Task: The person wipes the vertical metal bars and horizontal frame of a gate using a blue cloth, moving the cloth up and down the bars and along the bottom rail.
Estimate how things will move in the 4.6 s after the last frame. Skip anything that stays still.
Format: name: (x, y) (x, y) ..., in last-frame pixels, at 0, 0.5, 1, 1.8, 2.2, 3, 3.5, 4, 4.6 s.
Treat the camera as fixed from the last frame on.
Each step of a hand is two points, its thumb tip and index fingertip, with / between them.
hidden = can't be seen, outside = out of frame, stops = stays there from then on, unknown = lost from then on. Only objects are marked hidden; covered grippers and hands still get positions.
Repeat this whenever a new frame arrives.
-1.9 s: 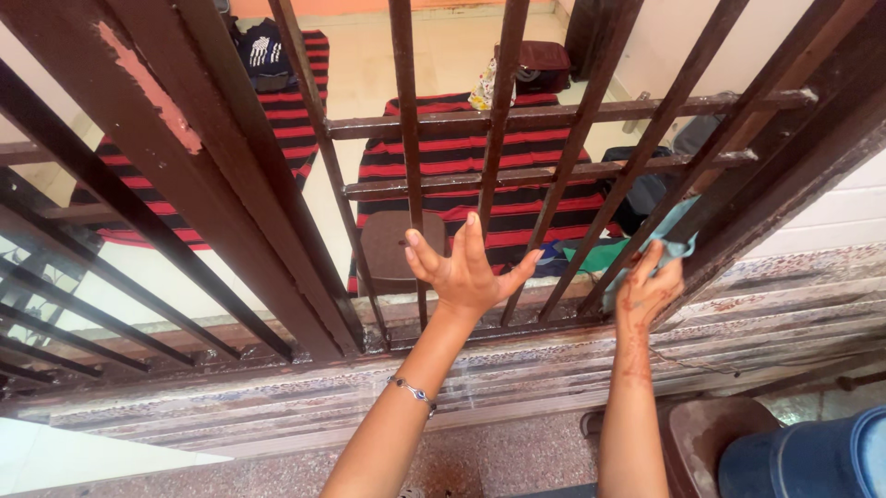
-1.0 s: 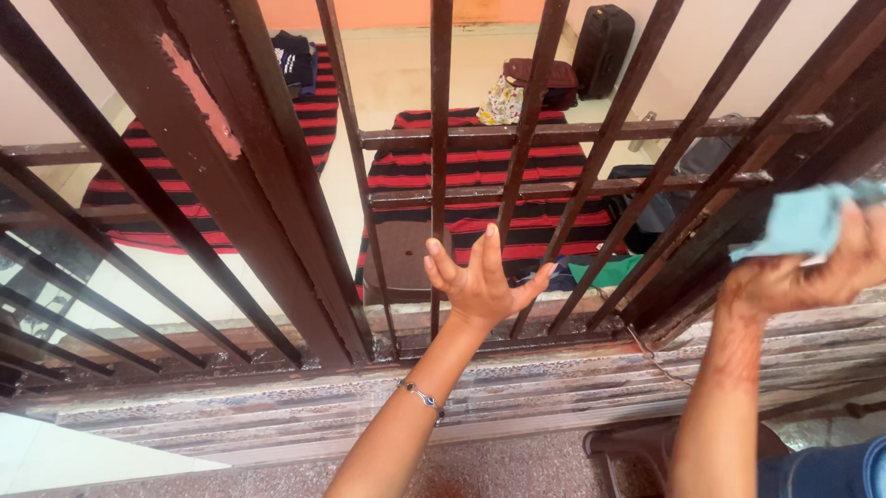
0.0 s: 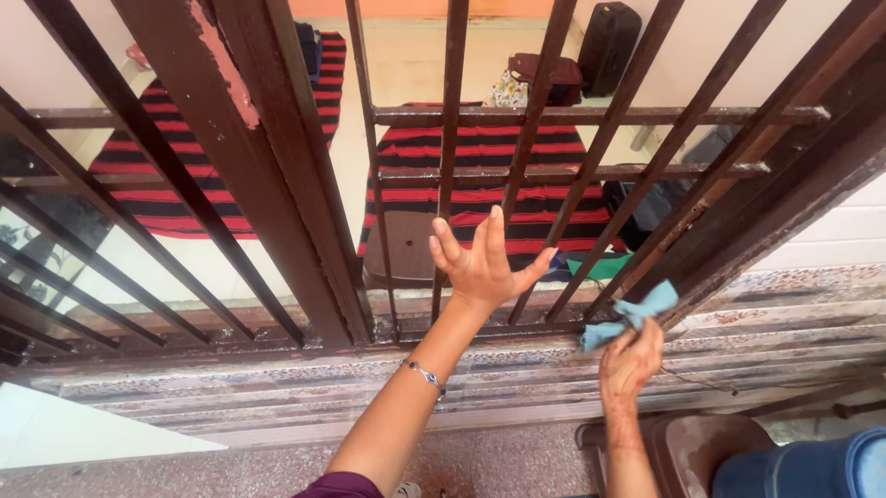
light blue cloth: (633, 314) (559, 317) (493, 337) (570, 311) (550, 303) (583, 298) (534, 310) (418, 307) (485, 347)
right hand: (634, 323)/(640, 313) (542, 332)/(557, 321) (443, 357)/(445, 344) (543, 331)/(565, 322) (502, 337)/(508, 339) (579, 327)/(584, 323) (494, 337)/(507, 328) (419, 354)/(420, 340) (503, 346)/(495, 333)

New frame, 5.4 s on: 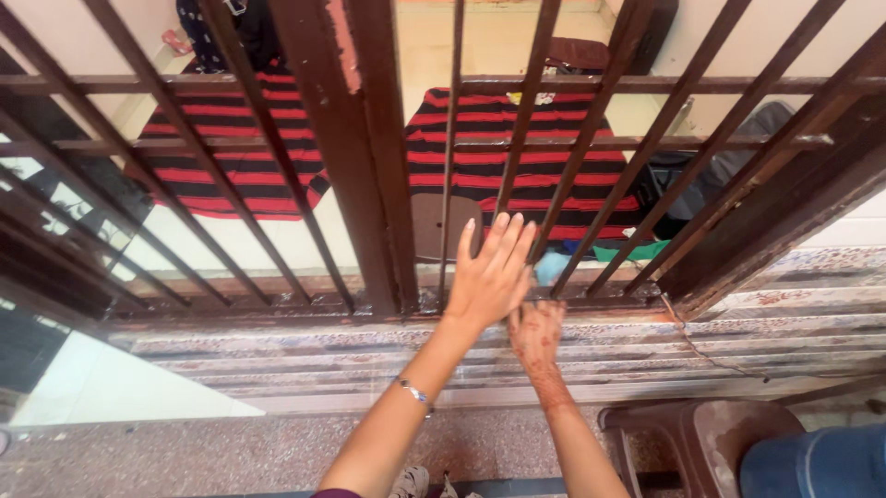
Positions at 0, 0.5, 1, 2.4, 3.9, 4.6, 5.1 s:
light blue cloth: (551, 268) (458, 279) (426, 295) (427, 290) (400, 214) (412, 309) (357, 261)
left hand: (526, 267)/(529, 225) (436, 228)/(444, 195) (427, 236)/(427, 215) (417, 235)/(416, 227) (404, 307)/(410, 284) (355, 326)/(361, 312) (351, 286)/(341, 245)
right hand: (513, 308)/(522, 308) (459, 311)/(455, 301) (421, 321)/(418, 304) (428, 313)/(427, 291) (385, 245)/(366, 227) (406, 338)/(390, 325) (363, 271)/(376, 242)

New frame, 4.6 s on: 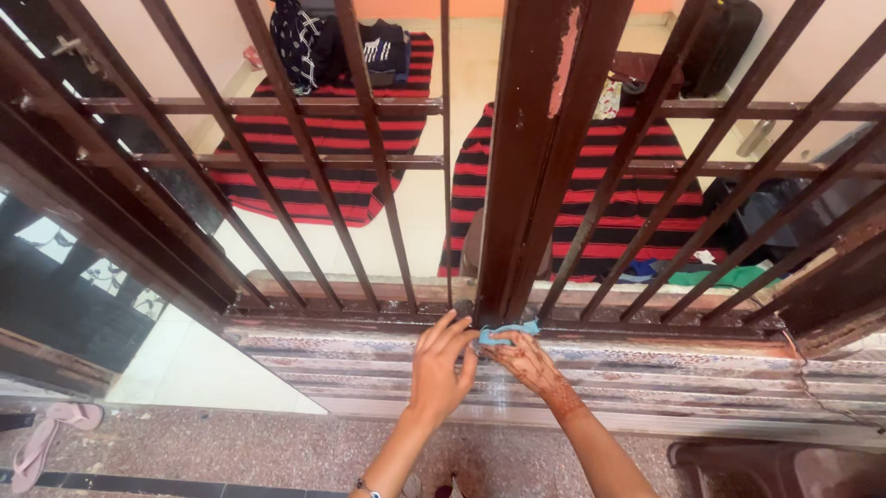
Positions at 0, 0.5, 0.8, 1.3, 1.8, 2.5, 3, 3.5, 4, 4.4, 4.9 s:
light blue cloth: (507, 332) (490, 287) (456, 226) (451, 207) (480, 253) (434, 237) (425, 259) (426, 207) (430, 243) (437, 276) (434, 287)
left hand: (469, 349)/(474, 335) (489, 312)/(477, 270) (459, 243)/(443, 209) (459, 225)/(457, 201) (483, 278)/(496, 258) (454, 235)/(436, 209) (434, 252)/(424, 233) (438, 189)/(431, 185) (440, 227)/(437, 221) (445, 263)/(442, 258) (448, 274)/(436, 264)
right hand: (500, 361)/(485, 347) (492, 296)/(504, 267) (517, 241)/(532, 203) (506, 229)/(499, 204) (515, 230)/(503, 202) (514, 234)/(500, 207) stops

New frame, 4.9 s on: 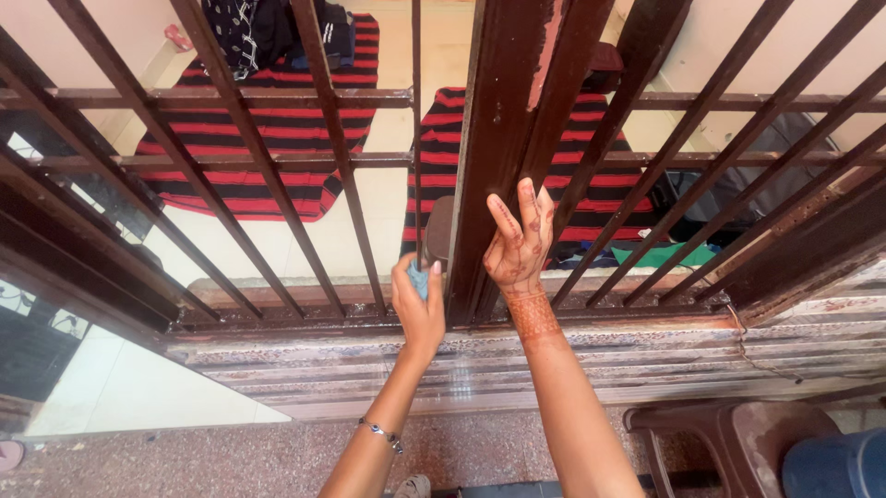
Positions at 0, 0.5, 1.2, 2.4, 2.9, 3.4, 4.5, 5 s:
light blue cloth: (418, 279) (420, 207) (422, 296) (422, 259) (427, 295) (372, 271) (378, 286) (368, 234)
left hand: (433, 266)/(419, 256) (434, 185)/(429, 182) (431, 284)/(423, 277) (431, 234)/(433, 248) (434, 277)/(425, 274) (386, 262)/(363, 242) (397, 277)/(359, 260) (377, 214)/(379, 228)

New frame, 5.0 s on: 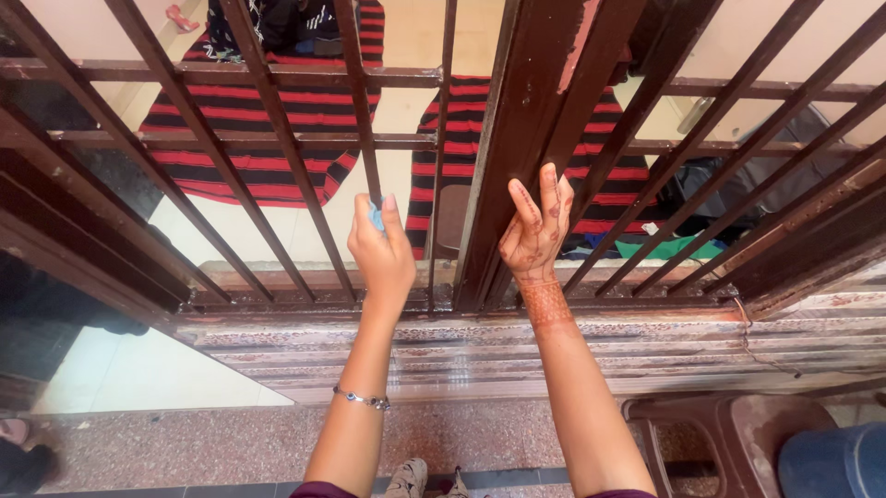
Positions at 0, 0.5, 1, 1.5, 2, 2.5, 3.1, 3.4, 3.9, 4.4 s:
light blue cloth: (377, 219) (385, 268) (388, 260) (379, 225) (388, 271) (374, 201) (382, 256) (388, 277) (332, 270) (318, 230)
left hand: (386, 197)/(388, 213) (394, 249)/(392, 256) (402, 254)/(378, 235) (391, 213)/(386, 217) (398, 264)/(391, 266) (386, 190)/(383, 184) (392, 242)/(393, 247) (397, 263)/(395, 267) (344, 264)/(321, 247) (324, 209)/(327, 222)

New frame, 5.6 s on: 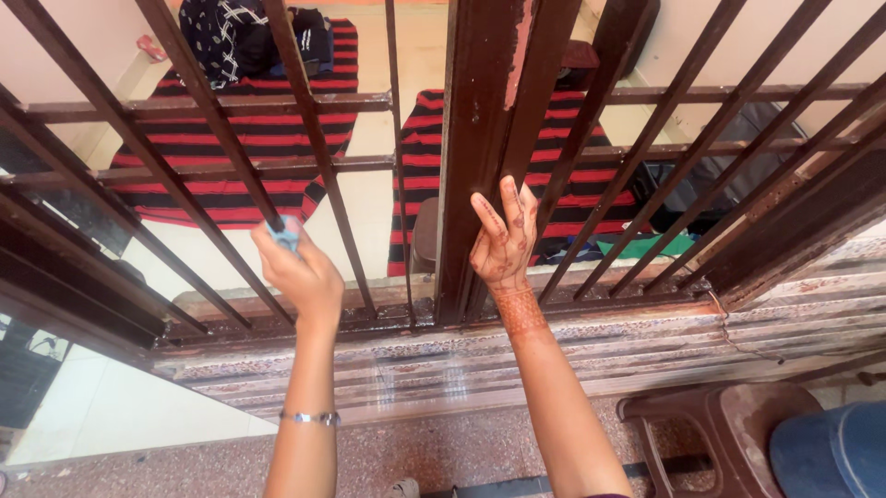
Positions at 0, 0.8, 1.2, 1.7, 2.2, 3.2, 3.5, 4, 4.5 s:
light blue cloth: (285, 235) (322, 299) (299, 272) (293, 256) (320, 299) (295, 266) (310, 284) (332, 314) (321, 343)
left hand: (291, 218)/(287, 224) (329, 291)/(321, 292) (314, 260)/(276, 243) (301, 237)/(301, 246) (328, 290)/(322, 291) (301, 251)/(304, 255) (321, 279)/(313, 275) (341, 315)/(312, 296) (330, 344)/(300, 332)

